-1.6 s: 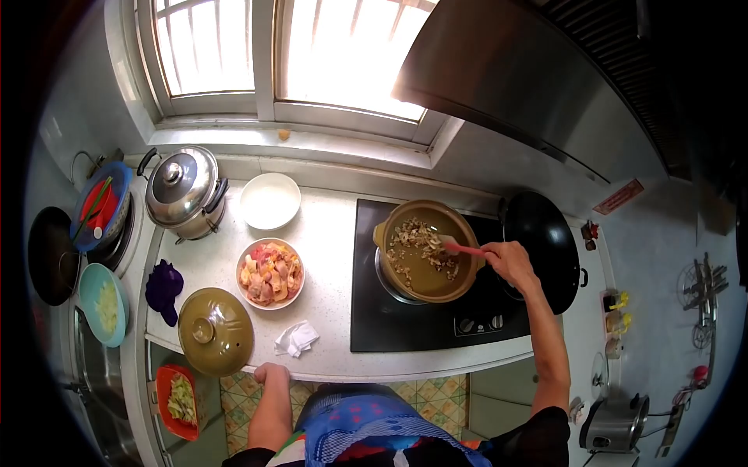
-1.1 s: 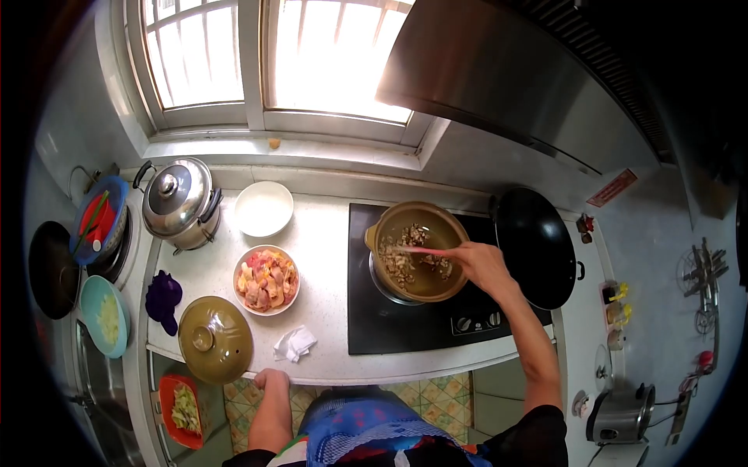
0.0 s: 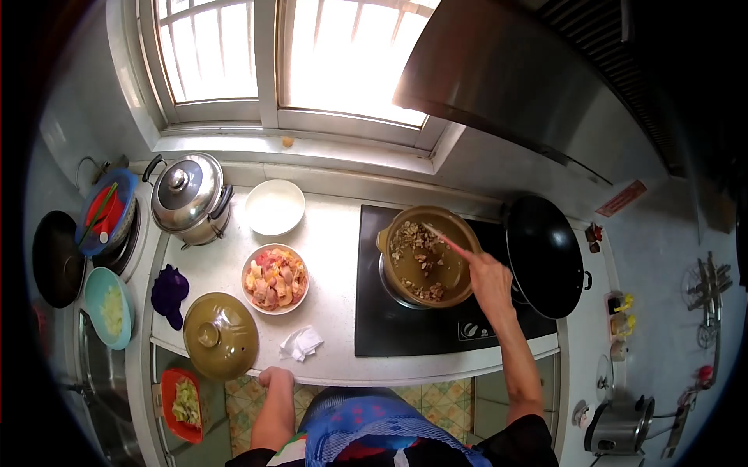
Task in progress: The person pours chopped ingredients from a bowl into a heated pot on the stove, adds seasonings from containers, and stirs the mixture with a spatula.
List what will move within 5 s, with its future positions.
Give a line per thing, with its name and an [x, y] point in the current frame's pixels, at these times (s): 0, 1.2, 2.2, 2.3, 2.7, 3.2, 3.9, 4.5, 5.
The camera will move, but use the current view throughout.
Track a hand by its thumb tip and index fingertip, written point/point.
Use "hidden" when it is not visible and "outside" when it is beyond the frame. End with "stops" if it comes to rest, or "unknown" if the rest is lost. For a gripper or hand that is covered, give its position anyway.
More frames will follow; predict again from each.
pink silicone spatula: [457, 249] [433, 262] [455, 244] [446, 247] [472, 276] [476, 304] [478, 301] [474, 272] [467, 259]
chopped mushroom pieces: [420, 253] [420, 262] [423, 269] [424, 270] [424, 270] [424, 270] [423, 272] [421, 264] [422, 253]
right hand: [475, 264]/[467, 252] [451, 280]/[442, 266] [475, 265]/[469, 251] [464, 264]/[456, 252] [497, 307]/[493, 294] [485, 347]/[487, 333] [503, 323]/[506, 307] [495, 279]/[489, 269] [485, 265]/[485, 256]

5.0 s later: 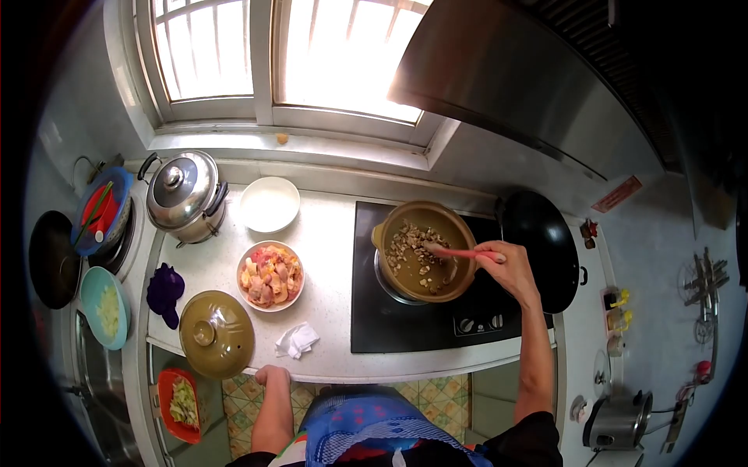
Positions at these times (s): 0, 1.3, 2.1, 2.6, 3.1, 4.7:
pink silicone spatula: [463, 253] [457, 267] [452, 306] [443, 303] [439, 244] [455, 246]
left hand: [274, 387]/[274, 387] [277, 388]/[276, 387] [279, 388]/[279, 385] [279, 388]/[277, 384] [280, 388]/[277, 386] [268, 371]/[269, 371]
right hand: [481, 259]/[480, 249] [481, 268]/[479, 265] [473, 324]/[468, 312] [461, 319]/[459, 307] [449, 259]/[445, 247] [469, 265]/[466, 253]

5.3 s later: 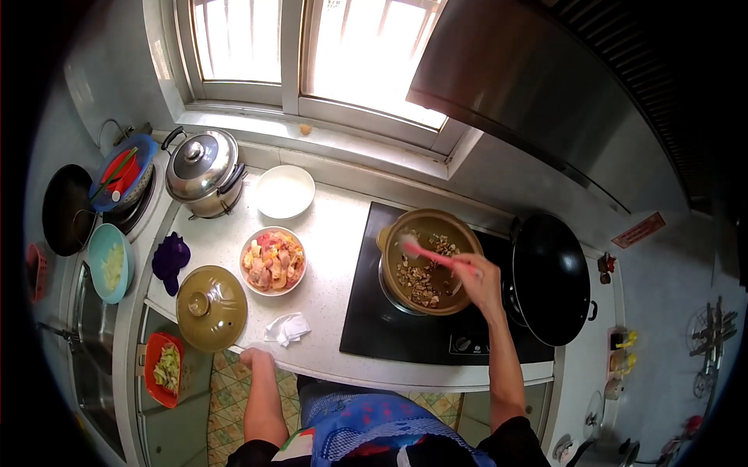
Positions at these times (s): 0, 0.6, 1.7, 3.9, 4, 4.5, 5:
pink silicone spatula: [438, 258] [453, 290] [439, 278] [462, 264] [451, 291] [459, 268] [462, 306]
right hand: [462, 267]/[459, 260] [479, 300]/[477, 296] [467, 279]/[463, 277] [471, 283]/[473, 272] [466, 313]/[466, 301] [471, 290]/[472, 280] [476, 328]/[476, 316]

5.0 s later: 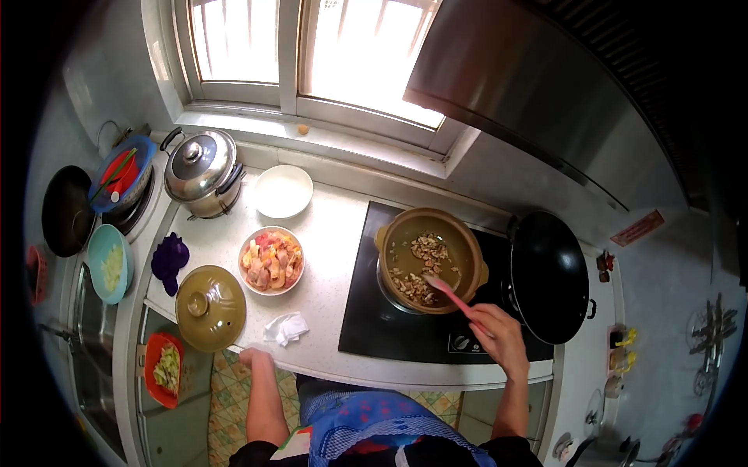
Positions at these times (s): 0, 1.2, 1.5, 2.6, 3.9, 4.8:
pink silicone spatula: [459, 304] [453, 304] [449, 275] [472, 383] [555, 320] [551, 321]
small ceramic seasoning jar lid: [617, 389] [617, 389] [617, 389] [617, 389] [617, 385] [594, 368]
left hand: [244, 354]/[252, 349] [246, 349]/[252, 346] [244, 350]/[250, 346] [485, 407]/[492, 398] [553, 324]/[554, 329] [551, 316]/[551, 322]
right hand: [474, 326]/[473, 314] [476, 326]/[475, 314] [460, 297]/[461, 284] [480, 421]/[477, 408] [620, 386]/[622, 384] [612, 381]/[618, 379]

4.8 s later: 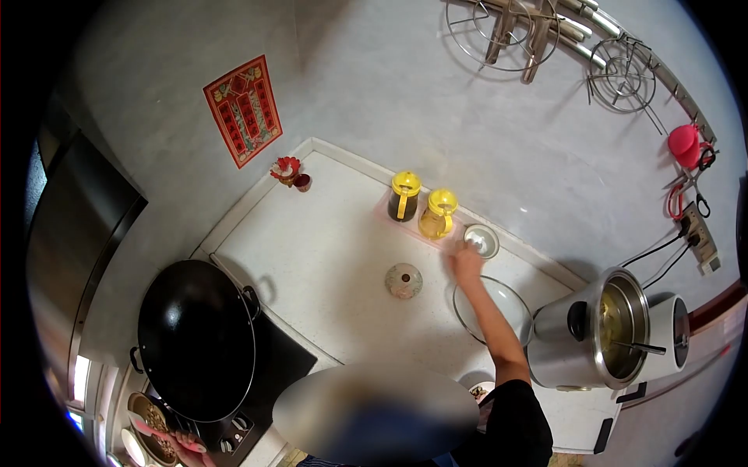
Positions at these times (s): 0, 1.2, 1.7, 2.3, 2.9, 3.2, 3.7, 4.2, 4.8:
pink silicone spatula: [166, 438] [171, 439] outside outside outside [172, 457] [172, 457] outside outside
small metal spoon: [475, 243] [490, 245] [352, 276] [136, 428] [323, 288] [482, 251] hidden hidden hidden
left hand: [165, 432]/[172, 433] [170, 437]/[177, 438] outside outside outside [176, 462]/[179, 458] [179, 458]/[185, 449] outside outside
right hand: [451, 257]/[458, 244] [505, 249]/[503, 245] [384, 280]/[380, 271] [137, 418]/[134, 414] [350, 304]/[345, 294] [492, 246]/[488, 245] [382, 287]/[377, 261] outside outside

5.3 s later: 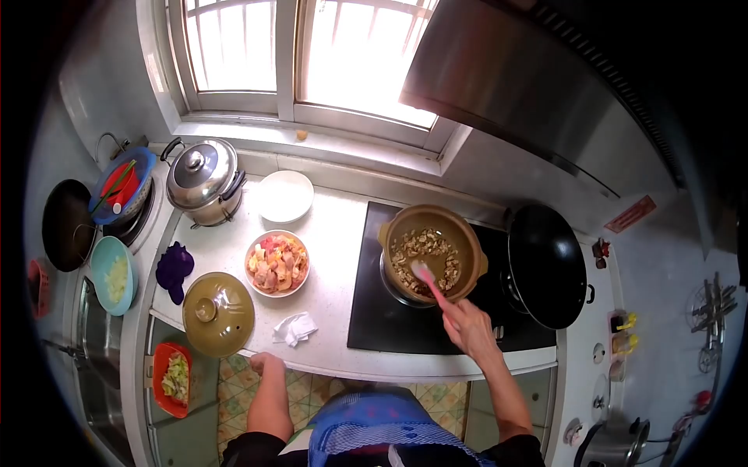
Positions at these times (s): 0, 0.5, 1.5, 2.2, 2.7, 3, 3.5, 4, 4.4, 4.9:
pink silicone spatula: [438, 295] [453, 273] [479, 279] [453, 249] [464, 263] [454, 265] [467, 285] [427, 267] [468, 290] [480, 270]
left hand: [255, 358]/[259, 355] [272, 374]/[269, 371] [270, 374]/[269, 374] [270, 367]/[268, 371] [254, 360]/[261, 357] [253, 359]/[260, 358] [266, 376]/[265, 374] [271, 371]/[268, 372] stops
right hand: [449, 319]/[444, 300] [461, 293]/[460, 275] [498, 273]/[497, 272] [480, 253]/[473, 252] [482, 268]/[480, 263] [466, 277]/[466, 268] [488, 281]/[484, 281] [451, 270]/[445, 265] [491, 295]/[485, 295] [487, 272]/[488, 269]

